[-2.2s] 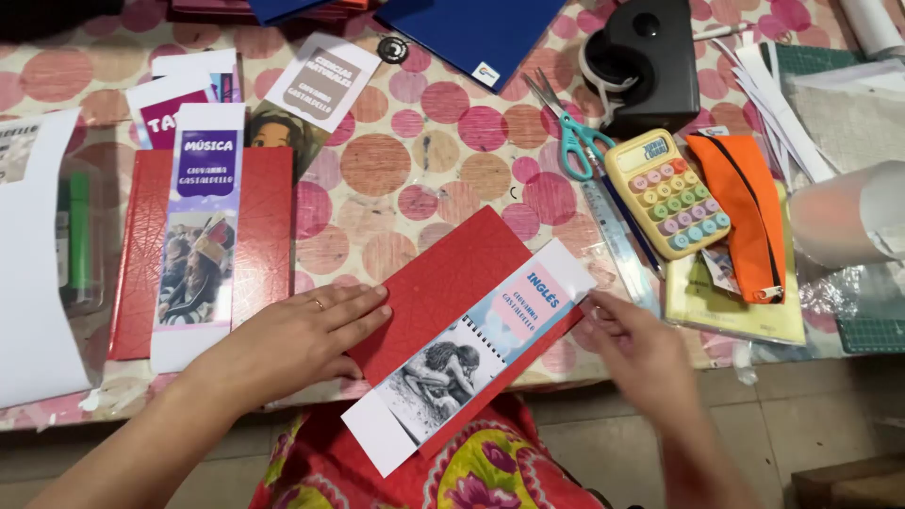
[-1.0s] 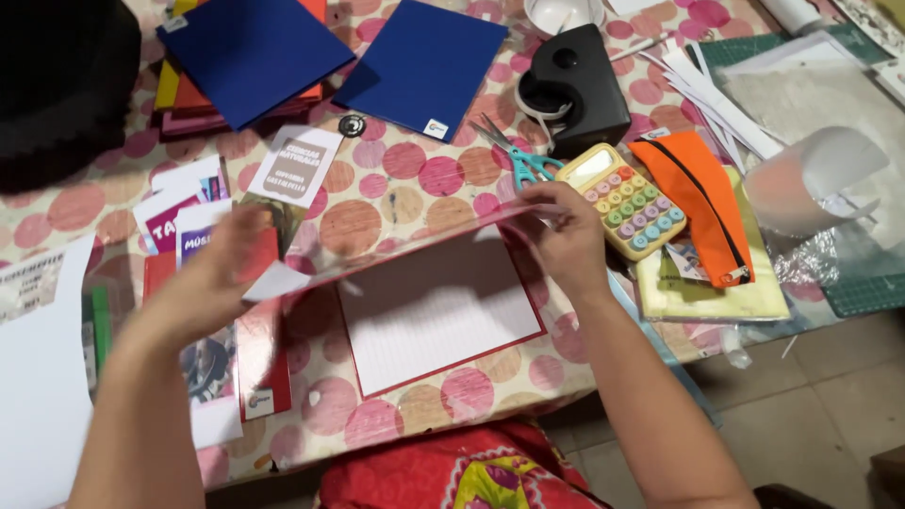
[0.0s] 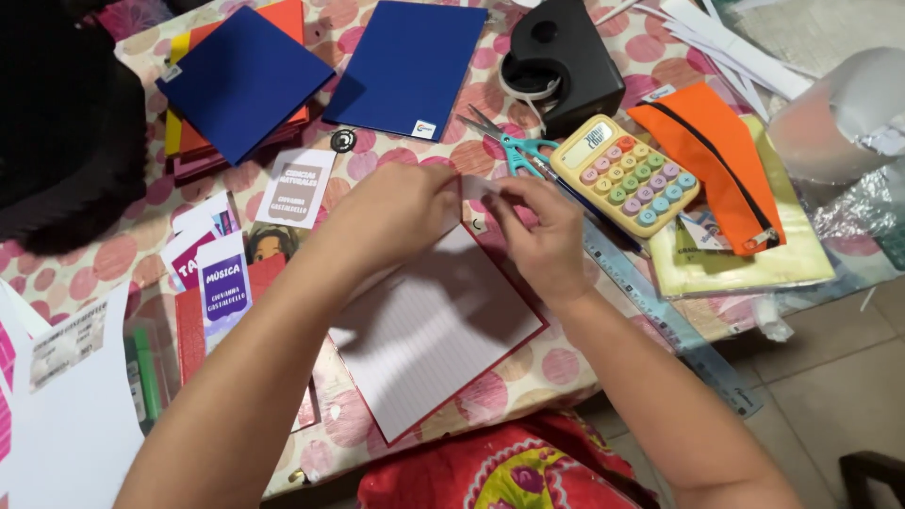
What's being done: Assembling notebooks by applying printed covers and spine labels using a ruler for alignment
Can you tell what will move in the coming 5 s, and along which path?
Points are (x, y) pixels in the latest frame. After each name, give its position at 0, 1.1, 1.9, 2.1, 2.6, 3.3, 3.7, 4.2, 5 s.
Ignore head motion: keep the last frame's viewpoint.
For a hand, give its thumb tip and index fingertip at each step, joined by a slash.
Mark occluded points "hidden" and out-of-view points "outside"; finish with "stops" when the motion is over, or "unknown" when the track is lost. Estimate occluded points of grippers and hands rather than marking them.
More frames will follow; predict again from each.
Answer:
left hand: (449, 199)/(450, 188) (441, 164)/(443, 185) (438, 180)/(427, 174) (433, 167)/(426, 178) (432, 167)/(422, 155) (427, 164)/(422, 170) (425, 158)/(424, 166) (425, 151)/(419, 161) (436, 136)/(421, 168)
right hand: (491, 195)/(491, 185) (438, 209)/(436, 203) (446, 187)/(450, 162) (424, 191)/(427, 172) (422, 195)/(438, 190) (439, 162)/(436, 155) (446, 190)/(446, 183) (424, 163)/(422, 157) (414, 170)/(425, 169)

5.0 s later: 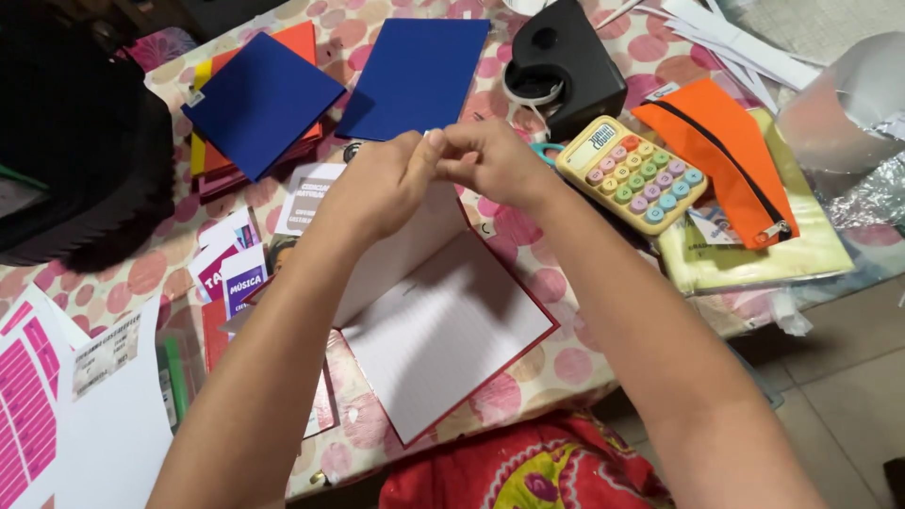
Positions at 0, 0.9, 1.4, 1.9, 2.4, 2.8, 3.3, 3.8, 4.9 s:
red notebook with INGLÉS label: (436, 300) (430, 294) (432, 295) (432, 295) (438, 296) (428, 299) (405, 309) (379, 311) (374, 309)
left hand: (439, 138)/(428, 171) (417, 113)/(421, 160) (421, 115)/(425, 160) (419, 116)/(422, 161) (424, 126)/(418, 172) (432, 128)/(415, 168) (293, 213)/(276, 161) (266, 345)/(255, 317) (278, 286)/(310, 290)
right hand: (422, 173)/(432, 172) (414, 185)/(448, 183) (412, 169)/(444, 181) (412, 180)/(433, 179) (422, 165)/(437, 177) (435, 174)/(433, 173) (398, 231)/(398, 148) (297, 271)/(291, 254) (278, 263)/(278, 246)

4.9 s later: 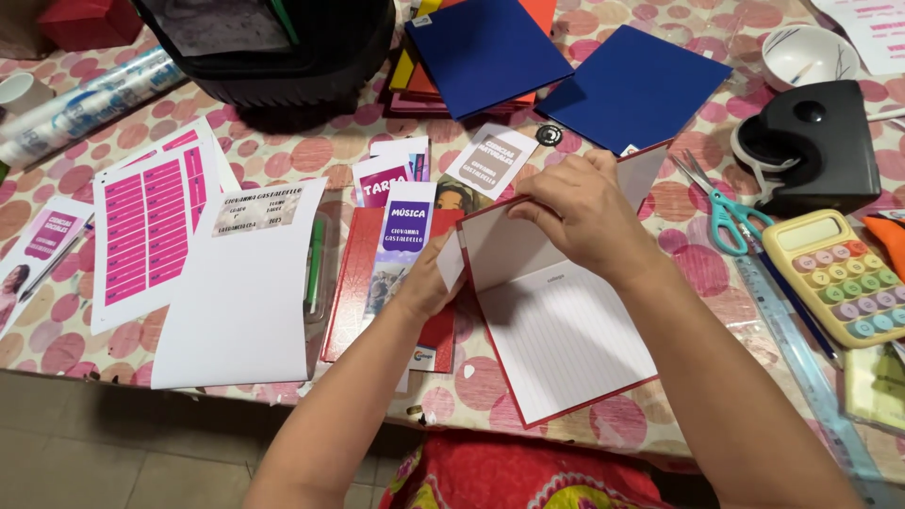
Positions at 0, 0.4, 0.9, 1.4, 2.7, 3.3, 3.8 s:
left hand: (465, 225)/(491, 243) (453, 246)/(475, 254) (462, 245)/(476, 257) (474, 239)/(460, 270) (490, 241)/(485, 236) (491, 251)/(491, 244) (476, 260)/(477, 251)
right hand: (509, 208)/(514, 192) (508, 209)/(515, 193) (505, 211)/(516, 199) (504, 207)/(512, 196) (455, 236)/(491, 205) (462, 225)/(493, 202) (468, 245)/(478, 199)

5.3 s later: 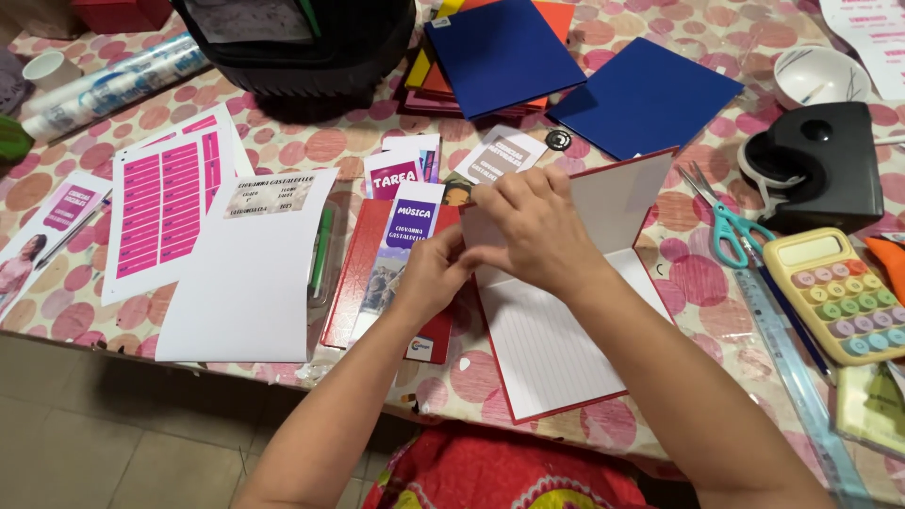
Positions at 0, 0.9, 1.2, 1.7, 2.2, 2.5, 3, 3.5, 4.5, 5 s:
red notebook with INGLÉS label: (560, 294) (565, 294) (567, 293) (608, 320) (604, 314) (589, 318) (592, 330) (579, 336) (645, 209) (668, 16)
left hand: (490, 252)/(484, 243) (490, 259)/(484, 257) (480, 261)/(489, 246) (466, 276)/(501, 257) (543, 390)/(556, 336) (544, 392)/(558, 340) (547, 396)/(547, 339) (513, 374)/(520, 328) (549, 309)/(536, 238) unknown
right hand: (456, 257)/(478, 195) (463, 218)/(490, 202) (490, 214)/(483, 190) (558, 368)/(548, 343) (535, 369)/(538, 312) (606, 332)/(619, 291) (635, 343)/(650, 298) (659, 352)/(685, 314) (733, 254)/(722, 248) (727, 40)/(729, 35)

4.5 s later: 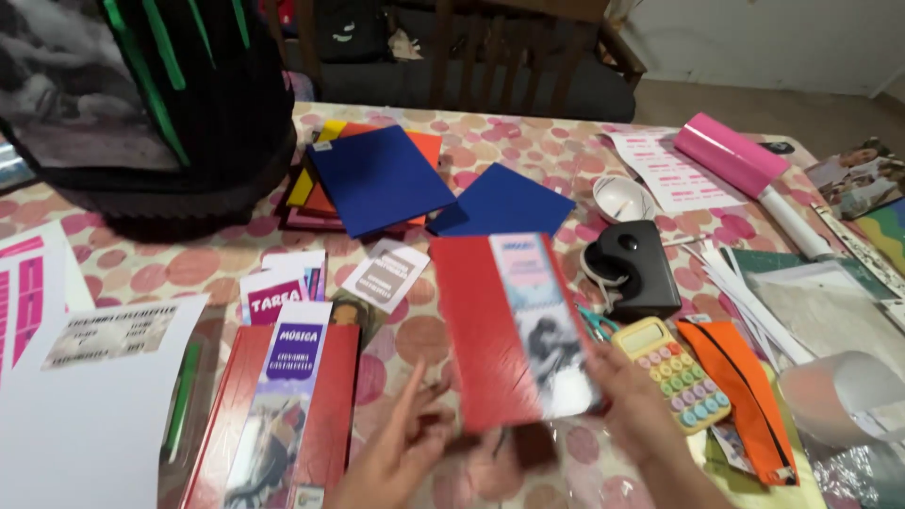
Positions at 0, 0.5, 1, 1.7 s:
red notebook with INGLÉS label: (512, 328) (512, 154) (491, 174) (461, 180)
right hand: (586, 357)/(578, 351) (557, 173)/(558, 168) (521, 178)/(524, 173) (324, 344)/(353, 326)

